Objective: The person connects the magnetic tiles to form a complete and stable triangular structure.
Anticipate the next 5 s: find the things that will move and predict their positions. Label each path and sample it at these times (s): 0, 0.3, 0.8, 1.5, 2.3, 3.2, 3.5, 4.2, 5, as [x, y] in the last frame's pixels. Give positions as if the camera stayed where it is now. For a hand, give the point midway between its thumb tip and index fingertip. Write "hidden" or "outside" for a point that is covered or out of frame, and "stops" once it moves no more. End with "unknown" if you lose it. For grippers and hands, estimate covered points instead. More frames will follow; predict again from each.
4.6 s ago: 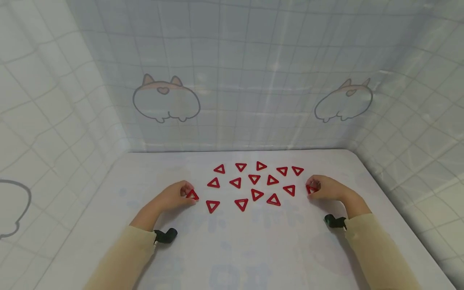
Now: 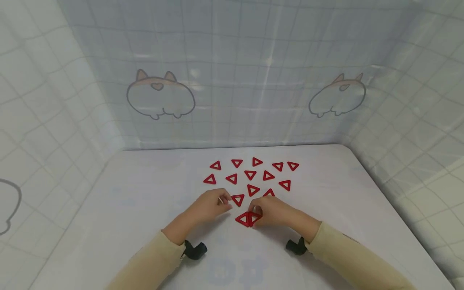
red triangular magnetic tile: [210, 180] [210, 180] [210, 178] [209, 179] [215, 199] [229, 219] [231, 218] [234, 218] [236, 214]
left hand: [224, 207] [210, 189] [205, 179] [203, 181] [212, 204] [225, 224] [227, 224] [228, 225] [229, 218]

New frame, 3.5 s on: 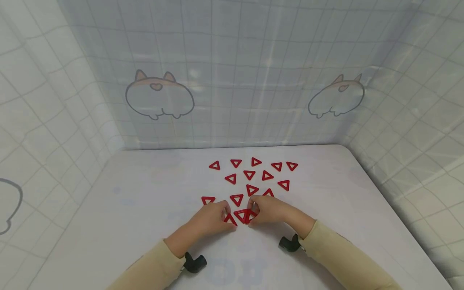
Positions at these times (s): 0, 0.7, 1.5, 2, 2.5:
left hand: [226, 224] [227, 225] [228, 218] [230, 218] [232, 217]

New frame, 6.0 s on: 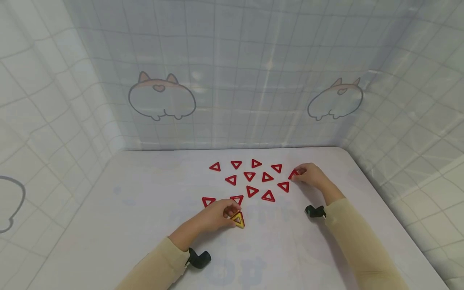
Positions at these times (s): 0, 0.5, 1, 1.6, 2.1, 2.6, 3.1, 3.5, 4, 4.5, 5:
red triangular magnetic tile: [294, 175] [296, 179] [296, 181] [287, 190] [271, 204] [256, 213] [251, 215] [249, 215] [246, 217] [243, 216] [241, 217]
right hand: [289, 175] [289, 179] [288, 183] [279, 193] [261, 207] [246, 216] [241, 218] [239, 219] [239, 219] [237, 219] [235, 219]

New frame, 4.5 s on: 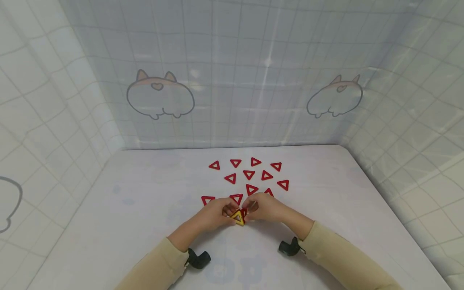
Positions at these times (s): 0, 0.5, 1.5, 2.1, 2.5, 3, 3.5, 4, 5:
red triangular magnetic tile: [239, 217] [239, 217] [238, 216] [237, 216] [223, 201] [200, 182] [185, 174] [180, 175] hidden
red triangular magnetic tile: [239, 217] [239, 218] [238, 217] [238, 217] [224, 201] [200, 182] [185, 175] [180, 176] hidden
red triangular magnetic tile: [236, 217] [236, 217] [236, 216] [237, 216] [222, 201] [199, 181] [184, 174] [180, 175] hidden
red triangular magnetic tile: [243, 213] [241, 214] [240, 215] [239, 214] [225, 200] [202, 180] [186, 174] [182, 174] hidden
left hand: [231, 219] [229, 219] [230, 218] [233, 215] [218, 200] [193, 180] [178, 172] [173, 172] [192, 162]
right hand: [237, 217] [235, 217] [236, 216] [250, 204] [267, 192] [278, 184] [280, 185] [278, 186] [279, 193]

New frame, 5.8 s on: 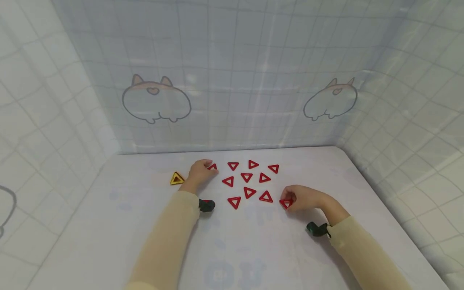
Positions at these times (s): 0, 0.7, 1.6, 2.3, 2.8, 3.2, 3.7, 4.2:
red triangular magnetic tile: [286, 203] [278, 214] [261, 210] [250, 214] [247, 216] [246, 218] stops
red triangular magnetic tile: [212, 168] [210, 172] [212, 196] [227, 216] [229, 219] [229, 220] [232, 220] [234, 220]
left hand: [207, 167] [205, 174] [210, 198] [224, 221] [228, 224] [226, 223] [228, 224] [230, 224]
right hand: [280, 208] [272, 219] [252, 216] [240, 220] [236, 222] stops

